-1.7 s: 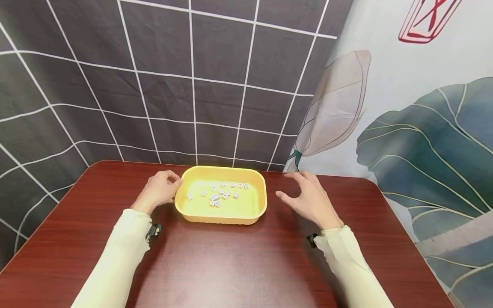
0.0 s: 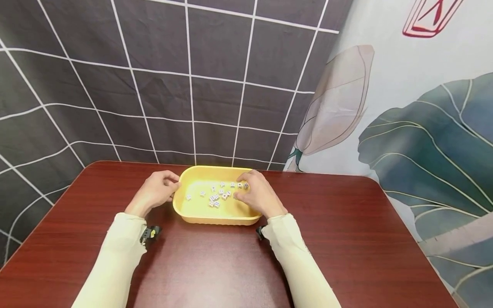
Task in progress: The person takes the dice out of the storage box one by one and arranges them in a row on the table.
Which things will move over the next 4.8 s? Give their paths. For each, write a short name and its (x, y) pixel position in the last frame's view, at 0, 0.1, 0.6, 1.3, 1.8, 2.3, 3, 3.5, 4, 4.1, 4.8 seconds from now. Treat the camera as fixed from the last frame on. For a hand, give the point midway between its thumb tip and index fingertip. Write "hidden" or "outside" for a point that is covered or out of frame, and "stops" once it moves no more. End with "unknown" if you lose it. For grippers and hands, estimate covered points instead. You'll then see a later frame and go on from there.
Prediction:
small white die: (236, 196) (236, 196) (236, 196) (236, 194) (237, 188) (243, 185) (263, 184) (273, 190) (273, 197) stops
right hand: (239, 189) (239, 190) (241, 197) (240, 195) (241, 190) (248, 189) (266, 188) (276, 192) (275, 200) (275, 200) (274, 189)

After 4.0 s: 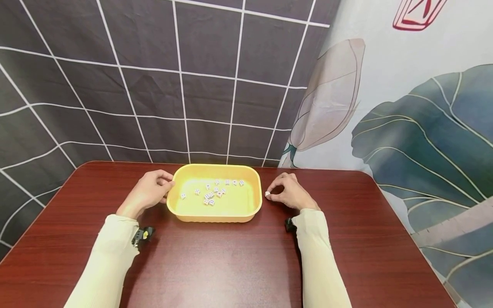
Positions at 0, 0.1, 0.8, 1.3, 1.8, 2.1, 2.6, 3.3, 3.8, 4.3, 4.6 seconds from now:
small white die: (241, 182) (241, 182) (241, 182) (241, 182) (241, 182) (241, 182) (241, 185) (242, 181) (248, 179) (260, 180) (268, 183)
right hand: (270, 197) (270, 197) (269, 186) (257, 176) (247, 182) (245, 183) (245, 188) (246, 184) (253, 182) (263, 183) (272, 186)

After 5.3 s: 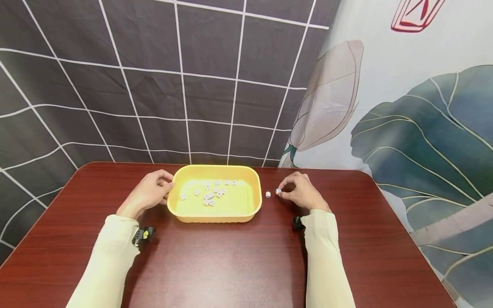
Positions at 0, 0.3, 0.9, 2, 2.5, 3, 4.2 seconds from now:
small white die: (234, 182) (234, 182) (234, 182) (234, 182) (234, 182) (227, 193) (225, 192)
right hand: (283, 194) (282, 197) (280, 197) (244, 179) (237, 186) (233, 193) (230, 195)

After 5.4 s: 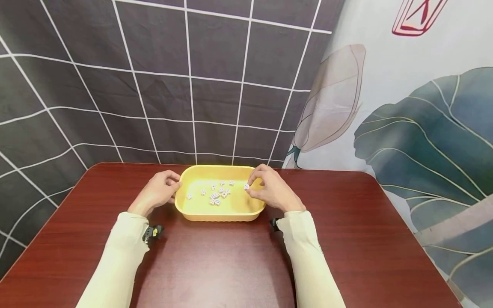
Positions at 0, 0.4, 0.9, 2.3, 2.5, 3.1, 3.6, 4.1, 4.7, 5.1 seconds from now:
small white die: (246, 187) (255, 184) (267, 183) (285, 190) (288, 191) (286, 195) stops
right hand: (251, 191) (259, 188) (270, 187) (290, 192) (292, 194) (292, 198) (293, 192) (281, 187) (270, 182) (257, 181)

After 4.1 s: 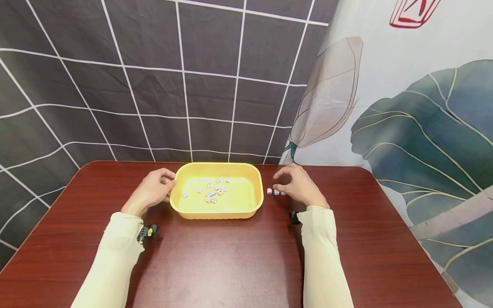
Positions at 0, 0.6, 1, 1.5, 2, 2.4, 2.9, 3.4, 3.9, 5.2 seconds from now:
small white die: (227, 181) (227, 181) (227, 181) (227, 181) (227, 181) (227, 181) (226, 195) (226, 196) (226, 192) (238, 186)
right hand: (278, 184) (267, 179) (253, 178) (238, 180) (230, 186) (229, 188) (231, 199) (231, 200) (229, 195) (243, 190)

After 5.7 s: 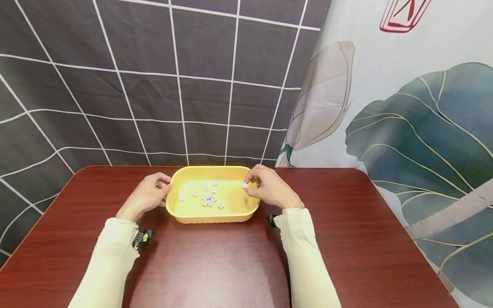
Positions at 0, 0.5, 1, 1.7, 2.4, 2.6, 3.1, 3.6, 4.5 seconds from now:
small white die: (244, 185) (256, 182) (268, 181) (280, 185) (288, 190) (287, 192) stops
right hand: (249, 188) (260, 186) (272, 184) (285, 188) (293, 193) (293, 195) (294, 197) (293, 193) (277, 183)

